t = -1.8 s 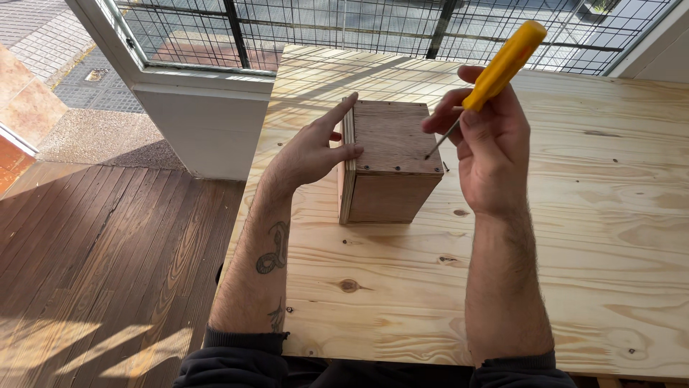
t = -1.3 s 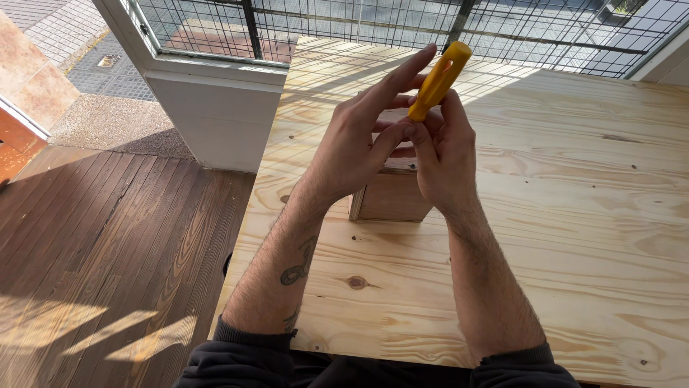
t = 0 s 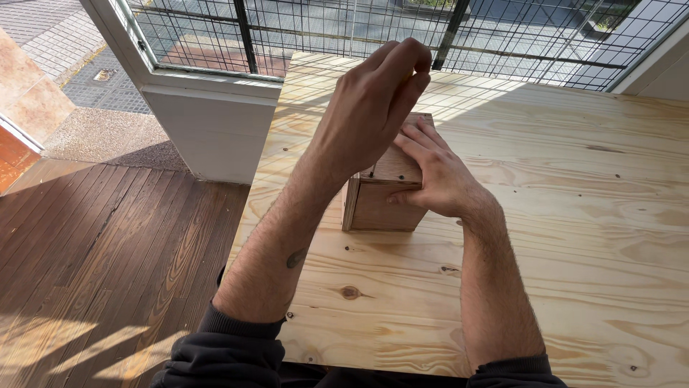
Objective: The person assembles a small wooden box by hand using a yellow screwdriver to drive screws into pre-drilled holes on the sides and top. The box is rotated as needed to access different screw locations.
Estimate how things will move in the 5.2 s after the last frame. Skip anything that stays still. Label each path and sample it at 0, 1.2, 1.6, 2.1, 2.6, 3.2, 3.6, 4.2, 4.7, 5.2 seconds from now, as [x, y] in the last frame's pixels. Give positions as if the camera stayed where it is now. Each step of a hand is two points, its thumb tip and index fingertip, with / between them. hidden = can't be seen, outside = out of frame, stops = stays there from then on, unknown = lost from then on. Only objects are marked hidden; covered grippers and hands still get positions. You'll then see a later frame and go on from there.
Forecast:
yellow screwdriver: [398, 102] [382, 109] [376, 107] [395, 90] [397, 109] [389, 104] [390, 109] [405, 100] [413, 101] [388, 103]
left hand: [421, 71]/[419, 77] [401, 46]/[389, 55] [370, 72]/[407, 5] [410, 75]/[396, 64] [405, 61]/[441, 58] [410, 45]/[399, 51] [433, 85]/[424, 59] [414, 75]/[434, 73] [420, 76]/[412, 73] [397, 48]/[378, 67]

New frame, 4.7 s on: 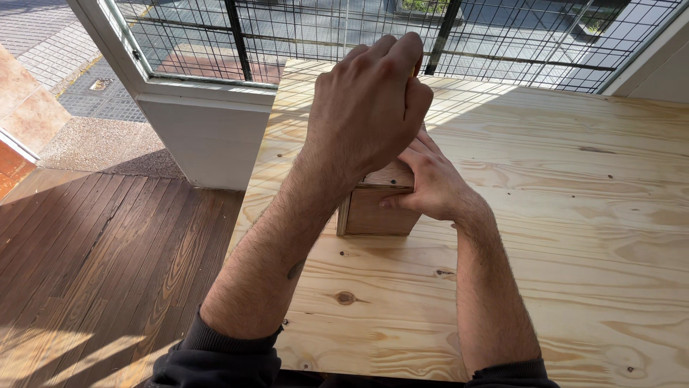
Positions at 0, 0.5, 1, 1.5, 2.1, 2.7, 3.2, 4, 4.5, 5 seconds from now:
yellow screwdriver: [401, 108] [377, 110] [384, 107] [383, 109] [370, 108] [367, 107] [375, 97] [392, 121] [380, 115] [393, 115]
left hand: [406, 83]/[399, 81] [384, 57]/[366, 75] [405, 68]/[418, 67] [404, 62]/[391, 63] [385, 53]/[384, 48] [397, 56]/[369, 69] [426, 90]/[394, 32] [410, 103]/[407, 64] [400, 92]/[394, 57] [403, 100]/[412, 58]
right hand: [383, 207]/[376, 153] [383, 208]/[376, 139] [384, 207]/[377, 137] [383, 208]/[376, 137] [385, 207]/[376, 138] [384, 208]/[376, 139] [383, 208]/[376, 138] [368, 210]/[373, 154] [369, 211]/[375, 142] [368, 209]/[372, 144]

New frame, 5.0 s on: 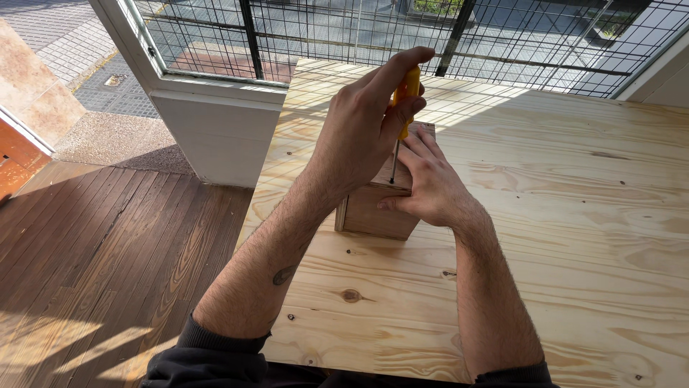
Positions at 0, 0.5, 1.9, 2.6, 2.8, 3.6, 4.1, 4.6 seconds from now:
small wooden box: [383, 186] [392, 213] [379, 186] [380, 186] [384, 193] [381, 186] stops
yellow screwdriver: [406, 113] [432, 101] [402, 108] [413, 111] [410, 110] [405, 109] [414, 100] [428, 117]
left hand: [417, 99]/[427, 57] [453, 106]/[450, 61] [430, 89]/[398, 87] [438, 95]/[446, 55] [431, 82]/[411, 78] [426, 65]/[413, 69] [449, 92]/[438, 50] [439, 98]/[488, 82]
right hand: [377, 207]/[382, 143] [403, 200]/[407, 189] [376, 209]/[382, 139] [377, 209]/[382, 140] [379, 208]/[380, 149] [380, 208]/[380, 144] stops

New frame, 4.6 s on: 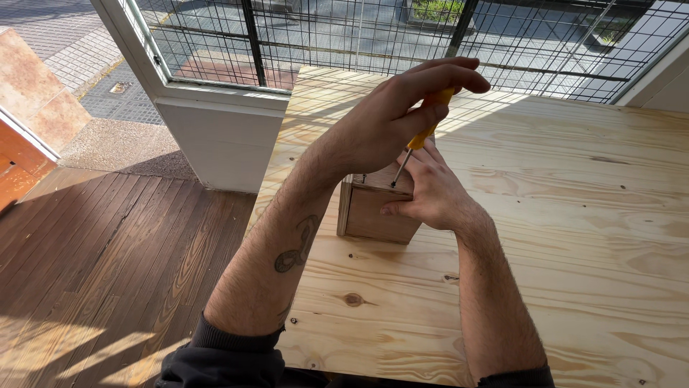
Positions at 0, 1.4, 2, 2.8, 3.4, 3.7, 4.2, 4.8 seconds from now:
yellow screwdriver: [426, 124] [431, 106] [399, 109] [412, 107] [407, 112] [406, 117] [405, 113] [416, 119]
left hand: [437, 106]/[484, 90] [452, 102]/[457, 64] [429, 101]/[410, 61] [433, 97]/[407, 85] [445, 101]/[406, 94] [426, 80]/[426, 62] [440, 105]/[432, 59] [426, 98]/[462, 74]

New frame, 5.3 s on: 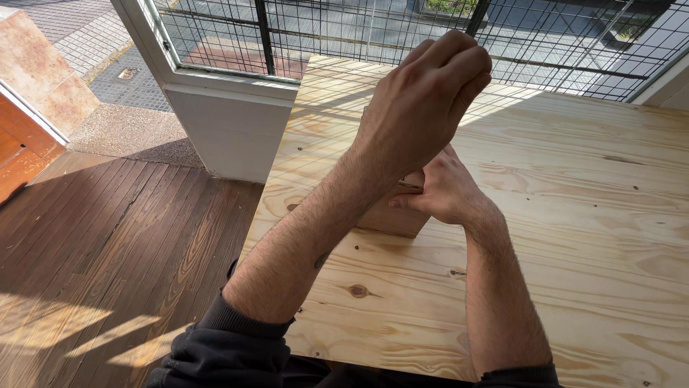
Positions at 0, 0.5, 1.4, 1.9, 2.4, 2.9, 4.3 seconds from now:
small wooden box: [393, 199] [395, 196] [392, 187] stops
yellow screwdriver: [441, 108] [443, 101] [427, 97] [433, 96] [434, 107] [441, 99] [426, 94]
left hand: [483, 75]/[477, 80] [471, 94]/[432, 76] [460, 99]/[449, 64] [466, 103]/[449, 54] [447, 88]/[477, 43] [435, 94]/[492, 28] [430, 82]/[456, 45]

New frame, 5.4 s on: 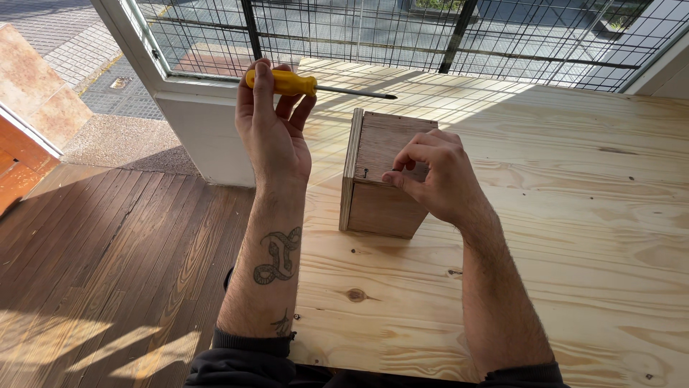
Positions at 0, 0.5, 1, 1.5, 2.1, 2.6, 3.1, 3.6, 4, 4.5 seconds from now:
yellow screwdriver: [307, 86] [305, 88] [317, 95] [331, 98] [349, 109] [345, 107] [384, 98] [390, 92] [381, 90] [391, 86]
small dark screw: [393, 172] [471, 127] [450, 178] hidden hidden hidden hidden hidden hidden hidden
left hand: [260, 70]/[267, 67] [260, 71]/[266, 68] [279, 68]/[281, 57] [317, 78]/[301, 31] [341, 87]/[333, 35] [338, 87]/[328, 34] [383, 85]/[409, 39] [400, 67]/[419, 43] [416, 75]/[405, 37] [414, 69]/[407, 26]
right hand: [382, 177]/[399, 174] [481, 133]/[470, 129] [453, 183]/[452, 179] [423, 183]/[421, 137] [418, 210]/[402, 144] stops

